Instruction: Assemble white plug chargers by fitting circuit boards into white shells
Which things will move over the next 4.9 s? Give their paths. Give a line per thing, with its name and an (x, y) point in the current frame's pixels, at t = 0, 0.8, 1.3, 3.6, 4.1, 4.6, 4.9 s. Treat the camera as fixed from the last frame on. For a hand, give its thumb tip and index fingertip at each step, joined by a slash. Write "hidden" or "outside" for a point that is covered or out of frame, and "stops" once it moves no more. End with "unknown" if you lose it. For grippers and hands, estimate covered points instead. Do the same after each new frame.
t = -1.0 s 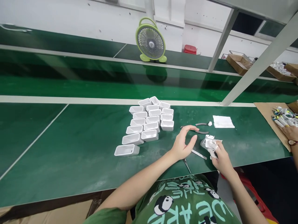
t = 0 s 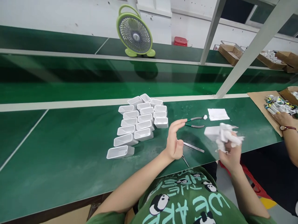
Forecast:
white charger with plug cap: (215, 133) (202, 145) (202, 147) (178, 150) (179, 151) (177, 149) (172, 149)
metal forceps: (185, 161) hidden hidden hidden (228, 162) (229, 157) (206, 149)
right hand: (215, 143)/(216, 137) (204, 153)/(206, 140) (205, 153)/(212, 150) unknown

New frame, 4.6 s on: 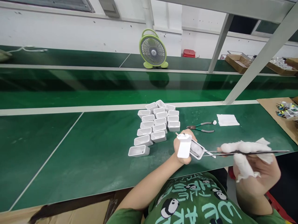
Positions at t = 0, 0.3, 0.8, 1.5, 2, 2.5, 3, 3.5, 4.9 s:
white charger with plug cap: (193, 148) (189, 147) (189, 149) (192, 153) (192, 154) stops
metal forceps: (244, 152) (220, 150) (239, 145) (218, 145) (219, 151) (226, 155) (223, 155) (223, 155) hidden
left hand: (180, 167)/(193, 141) (172, 160)/(194, 143) (169, 163)/(193, 144) (169, 166)/(195, 151) (178, 160)/(196, 150) (180, 161)/(195, 152) (174, 166)/(196, 152) (168, 169)/(196, 153) (173, 184)/(194, 149)
right hand: (232, 157)/(239, 149) (214, 151)/(209, 150) (232, 147)/(238, 143) (210, 151)/(214, 142) (214, 157)/(216, 147) (220, 160)/(223, 151) (218, 158)/(219, 152) (216, 161)/(218, 152) unknown

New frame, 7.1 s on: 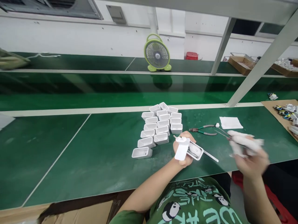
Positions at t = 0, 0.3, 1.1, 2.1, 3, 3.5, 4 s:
white charger with plug cap: (191, 149) (191, 141) hidden (163, 90) stops
metal forceps: (230, 138) (211, 144) stops
left hand: (180, 166)/(193, 144) (185, 147)/(193, 139) (195, 128)/(192, 121) (197, 131)/(200, 127) (195, 132)/(198, 127) (195, 131)/(198, 128) (183, 129)/(187, 124)
right hand: (231, 150)/(230, 142) (219, 147)/(208, 144) unknown

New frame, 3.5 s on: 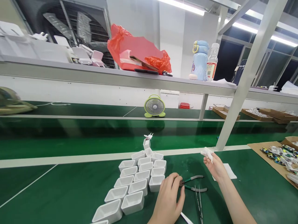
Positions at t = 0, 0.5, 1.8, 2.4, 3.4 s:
white charger shell: (156, 183) (156, 183) (171, 180) (169, 175) (180, 187)
circuit board with plug cap: (236, 141) (236, 141) (195, 153) (191, 154) (228, 197)
left hand: (180, 186)/(184, 181) (167, 184)/(173, 175) (173, 182)/(173, 167) (176, 177)/(168, 162) (181, 189)/(183, 161)
right hand: (207, 154)/(206, 150) (201, 158)/(201, 158) (201, 146)/(202, 143) (197, 145)/(199, 144) (247, 190)/(225, 153)

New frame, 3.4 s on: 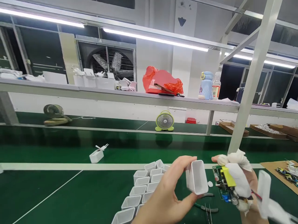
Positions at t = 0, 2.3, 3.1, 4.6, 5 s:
white charger shell: (197, 177) (189, 178) (184, 185) (169, 197) (176, 180)
circuit board with plug cap: (231, 182) hidden (214, 185) hidden (222, 176)
left hand: (195, 189)/(197, 162) (183, 187)/(193, 161) (187, 194)/(197, 165) (195, 207)/(186, 174) (200, 197)/(185, 164)

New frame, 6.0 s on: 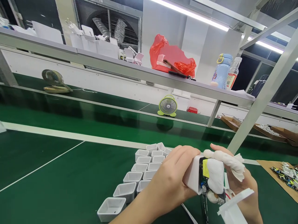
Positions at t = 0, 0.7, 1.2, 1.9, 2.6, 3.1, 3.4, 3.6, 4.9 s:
white charger shell: (195, 174) (196, 176) (197, 177) outside outside outside outside outside outside
circuit board with plug cap: (213, 176) (214, 177) (211, 177) outside outside outside outside outside outside
left hand: (202, 175)/(204, 159) (205, 176)/(204, 160) (208, 179)/(204, 162) outside outside outside outside outside outside
right hand: (213, 183)/(216, 156) (216, 189)/(212, 158) (211, 188)/(213, 158) outside outside outside outside outside outside

